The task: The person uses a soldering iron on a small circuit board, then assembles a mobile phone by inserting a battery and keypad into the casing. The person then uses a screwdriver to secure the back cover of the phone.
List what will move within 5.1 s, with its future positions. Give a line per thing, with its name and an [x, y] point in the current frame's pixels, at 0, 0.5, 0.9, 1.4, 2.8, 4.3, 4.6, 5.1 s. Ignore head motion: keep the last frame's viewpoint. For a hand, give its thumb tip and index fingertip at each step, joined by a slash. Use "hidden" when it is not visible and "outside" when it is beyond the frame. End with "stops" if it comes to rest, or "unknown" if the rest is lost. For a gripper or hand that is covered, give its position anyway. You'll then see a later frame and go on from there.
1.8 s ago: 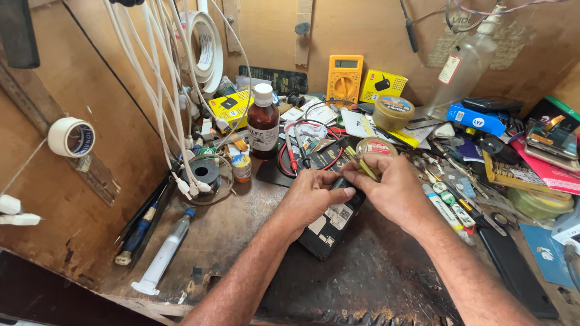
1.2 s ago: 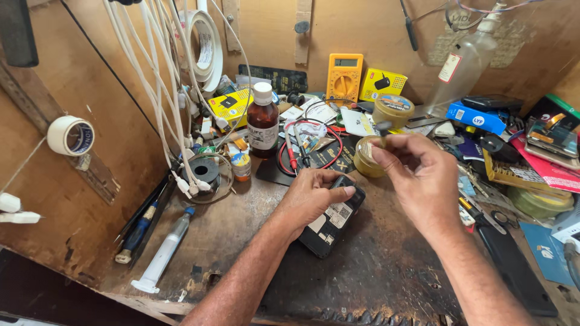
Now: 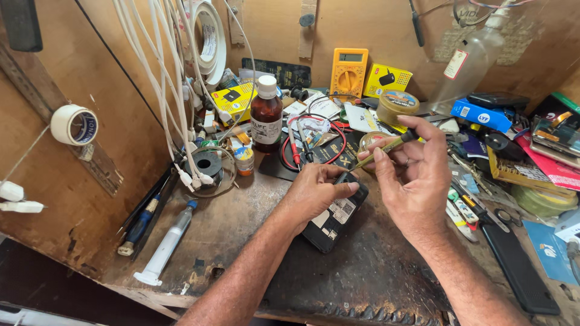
black mobile phone: [334, 213] [329, 195] stops
yellow-green screwdriver with black cap: [382, 150] [362, 144] [362, 142] [364, 139] [359, 145] [351, 151] stops
left hand: [355, 190]/[358, 186] [350, 175]/[352, 171] [350, 176]/[351, 173] [350, 175]/[352, 174] [351, 177]/[352, 177] stops
right hand: [377, 153]/[400, 119] [355, 140]/[376, 122] [357, 143]/[369, 126] [357, 143]/[381, 126] [362, 148]/[372, 137] [350, 151]/[364, 139] [361, 153]/[358, 144] [351, 154]/[357, 145]

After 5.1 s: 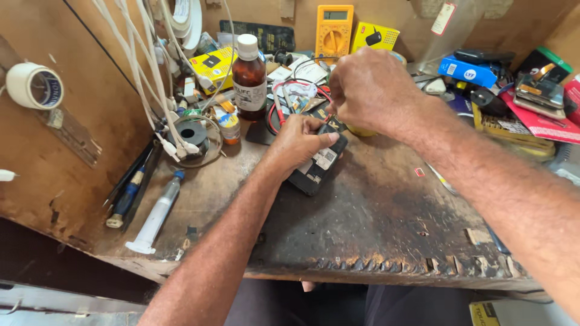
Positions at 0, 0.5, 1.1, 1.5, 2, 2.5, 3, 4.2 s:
black mobile phone: [318, 159] [317, 159] [317, 160] [315, 157] [334, 162] [336, 168] [349, 156] [351, 154]
yellow-green screwdriver with black cap: [333, 111] [335, 110] [331, 113] [377, 88] [432, 107] [402, 119] [408, 117] [354, 103]
left hand: [336, 139]/[336, 139] [333, 138]/[335, 136] [335, 138]/[334, 137] [332, 131]/[336, 126] [337, 131]/[339, 124] [337, 135]/[340, 130] [333, 131]/[330, 127] [332, 135]/[337, 131]
right hand: [336, 111]/[341, 101] [336, 112]/[344, 95] [336, 108]/[341, 98] [373, 89]/[378, 88] [427, 78]/[420, 97] [387, 125]/[393, 119] [398, 114]/[409, 118] [335, 108]/[335, 112]

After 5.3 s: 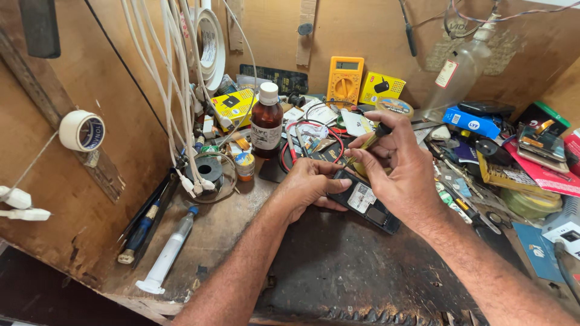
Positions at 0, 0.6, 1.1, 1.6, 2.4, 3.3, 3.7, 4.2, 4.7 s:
yellow-green screwdriver with black cap: [365, 146] [361, 151] [352, 157] [346, 160] [345, 159] [352, 161] stops
right hand: [357, 153]/[370, 116] [350, 155]/[364, 128] [347, 155]/[363, 136] [350, 159]/[359, 139] [348, 159]/[367, 146] [350, 158]/[357, 151] [354, 162]/[361, 154] [352, 159]/[361, 153] [352, 158]/[358, 150]

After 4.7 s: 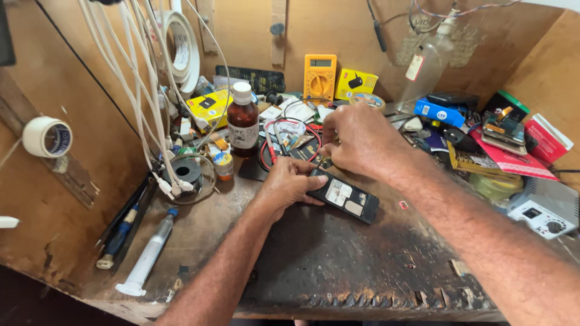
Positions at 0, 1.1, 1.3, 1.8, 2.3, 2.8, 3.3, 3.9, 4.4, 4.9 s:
black mobile phone: [343, 194] [343, 181] [334, 165] [326, 167] [323, 170] [324, 172] [322, 172] [320, 171] [317, 170] [315, 168]
yellow-green screwdriver with black cap: [326, 155] [429, 143] [432, 142] [418, 166] [420, 171] [426, 165] [406, 160] [405, 160] [400, 154] [404, 165]
left hand: [326, 179]/[328, 175] [324, 178]/[329, 167] [321, 169]/[331, 159] [317, 156]/[329, 156] [319, 160]/[326, 158] [324, 168]/[326, 156] [321, 172]/[325, 159] [317, 172]/[322, 157] [315, 171]/[320, 152] [312, 168]/[317, 150]
right hand: [326, 152]/[332, 144] [427, 122]/[424, 127] [422, 137]/[423, 154] [403, 172]/[412, 170] [402, 187]/[413, 183] [413, 180]/[418, 175] [395, 171]/[393, 156] [399, 170]/[389, 164] [390, 160]/[387, 154] [387, 175]/[393, 165]

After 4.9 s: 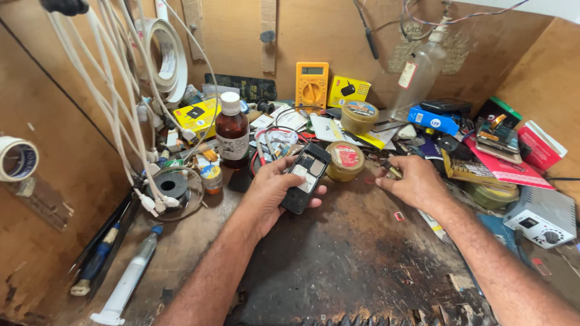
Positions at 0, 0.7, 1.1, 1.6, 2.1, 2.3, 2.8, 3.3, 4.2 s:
black mobile phone: [305, 177] [305, 176] [306, 178] [307, 178] [307, 178] [307, 179] [307, 189] [306, 198] [313, 210]
yellow-green screwdriver with black cap: [395, 172] [418, 165] [416, 169] [411, 166] [396, 169] [394, 172] [397, 186] [387, 188] [348, 162]
left hand: [302, 178]/[307, 158] [303, 178]/[306, 158] [303, 178]/[308, 159] [303, 178]/[308, 159] [302, 180]/[308, 160] [303, 179]/[309, 160] [305, 189]/[308, 155] [313, 174]/[319, 172] [324, 190]/[336, 184]
right hand: [379, 183]/[384, 172] [404, 174]/[400, 171] [401, 180]/[401, 178] [395, 175]/[398, 170] [389, 177]/[396, 168] [389, 180]/[397, 173] [375, 195]/[381, 197] [367, 202]/[380, 199] [330, 163]/[332, 163]

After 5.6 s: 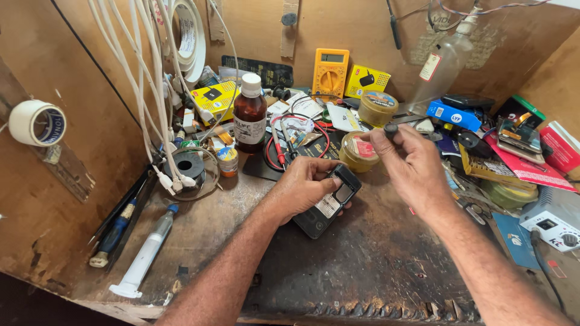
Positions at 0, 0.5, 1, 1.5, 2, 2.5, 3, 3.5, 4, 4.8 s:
yellow-green screwdriver with black cap: [390, 139] [388, 141] [377, 148] [373, 152] [372, 153] [370, 150] [369, 145] [363, 146] [357, 152] [360, 147]
right hand: [374, 136]/[368, 142] [376, 140]/[395, 108] [370, 144]/[385, 117] [366, 149]/[379, 124] [365, 150]/[377, 127] [358, 149]/[371, 131] [354, 143]/[373, 133] [351, 149]/[367, 123] [352, 147]/[368, 139] [358, 155]/[361, 147]

